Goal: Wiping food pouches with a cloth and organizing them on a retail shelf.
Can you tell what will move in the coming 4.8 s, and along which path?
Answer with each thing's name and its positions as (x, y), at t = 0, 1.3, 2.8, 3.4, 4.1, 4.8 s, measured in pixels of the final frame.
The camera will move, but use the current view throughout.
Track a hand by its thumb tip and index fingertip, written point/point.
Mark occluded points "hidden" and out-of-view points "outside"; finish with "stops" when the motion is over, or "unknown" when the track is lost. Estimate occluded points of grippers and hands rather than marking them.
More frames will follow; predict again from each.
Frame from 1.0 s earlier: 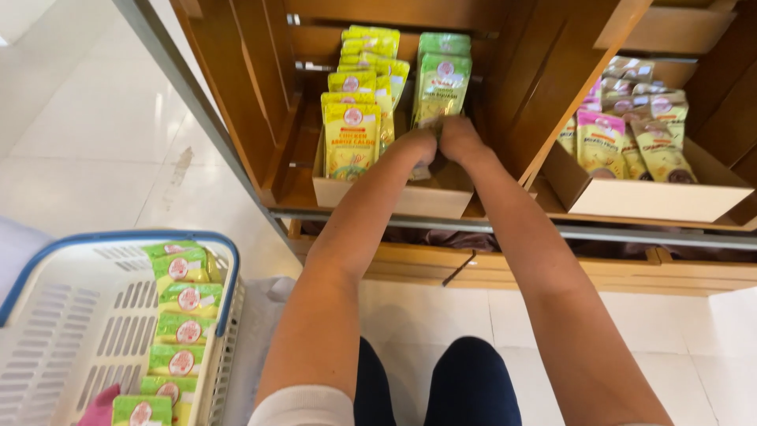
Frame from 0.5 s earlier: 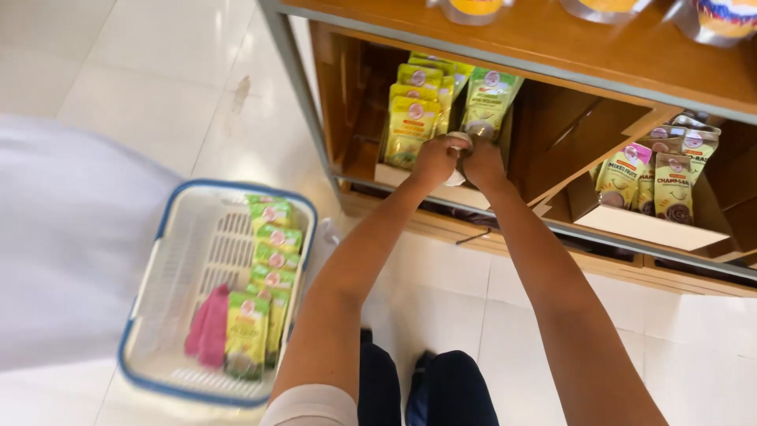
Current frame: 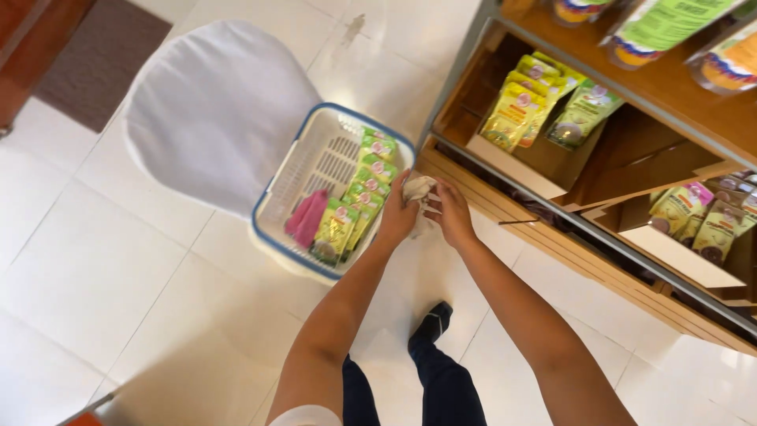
green monggo with squash pouch: (335, 230) (343, 216) (277, 203) (237, 196) (244, 163) (261, 170)
cream wiping cloth: (419, 195) (306, 231) (236, 180) (187, 177) (139, 175) (195, 254)
left hand: (415, 202)/(410, 168) (297, 229)/(299, 213) (201, 210)/(222, 175) (151, 186)/(178, 174) (102, 183)/(124, 176) (171, 266)/(175, 247)
right hand: (439, 183)/(435, 178) (352, 213)/(362, 216) (298, 202)/(297, 183) (266, 189)/(262, 171) (300, 172)/(292, 154) (289, 172)/(270, 160)

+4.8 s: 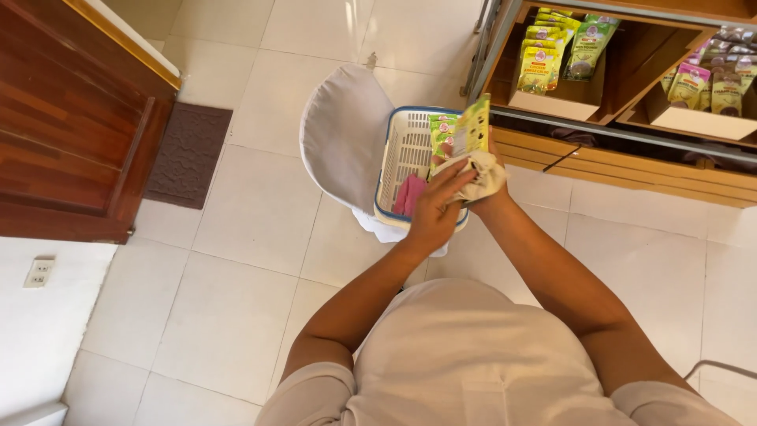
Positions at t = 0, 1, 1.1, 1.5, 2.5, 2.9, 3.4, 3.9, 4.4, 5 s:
green monggo with squash pouch: (472, 136) (472, 194) (482, 196) (529, 170) (598, 151) (633, 141) (679, 105) (657, 62) outside outside
cream wiping cloth: (479, 176) (476, 140) (486, 147) (564, 221) (520, 201) (552, 158) (643, 130) (625, 96) (600, 44) (595, 41)
left hand: (456, 194)/(473, 173) (454, 164)/(473, 139) (464, 171)/(486, 150) (536, 229)/(561, 222) (517, 180)/(511, 169) (555, 152)/(541, 140) (664, 115)/(636, 113) (642, 64)/(625, 68) (620, 20)/(610, 14) (618, 16)/(604, 11)
right hand: (489, 131)/(464, 134) (511, 155)/(461, 155) (518, 156)/(468, 156) (561, 153)/(509, 156) (610, 150)/(615, 142) (652, 141)/(652, 138) (699, 102)/(695, 102) (663, 78)/(667, 71) (649, 18)/(641, 18) (647, 32)/(631, 31)

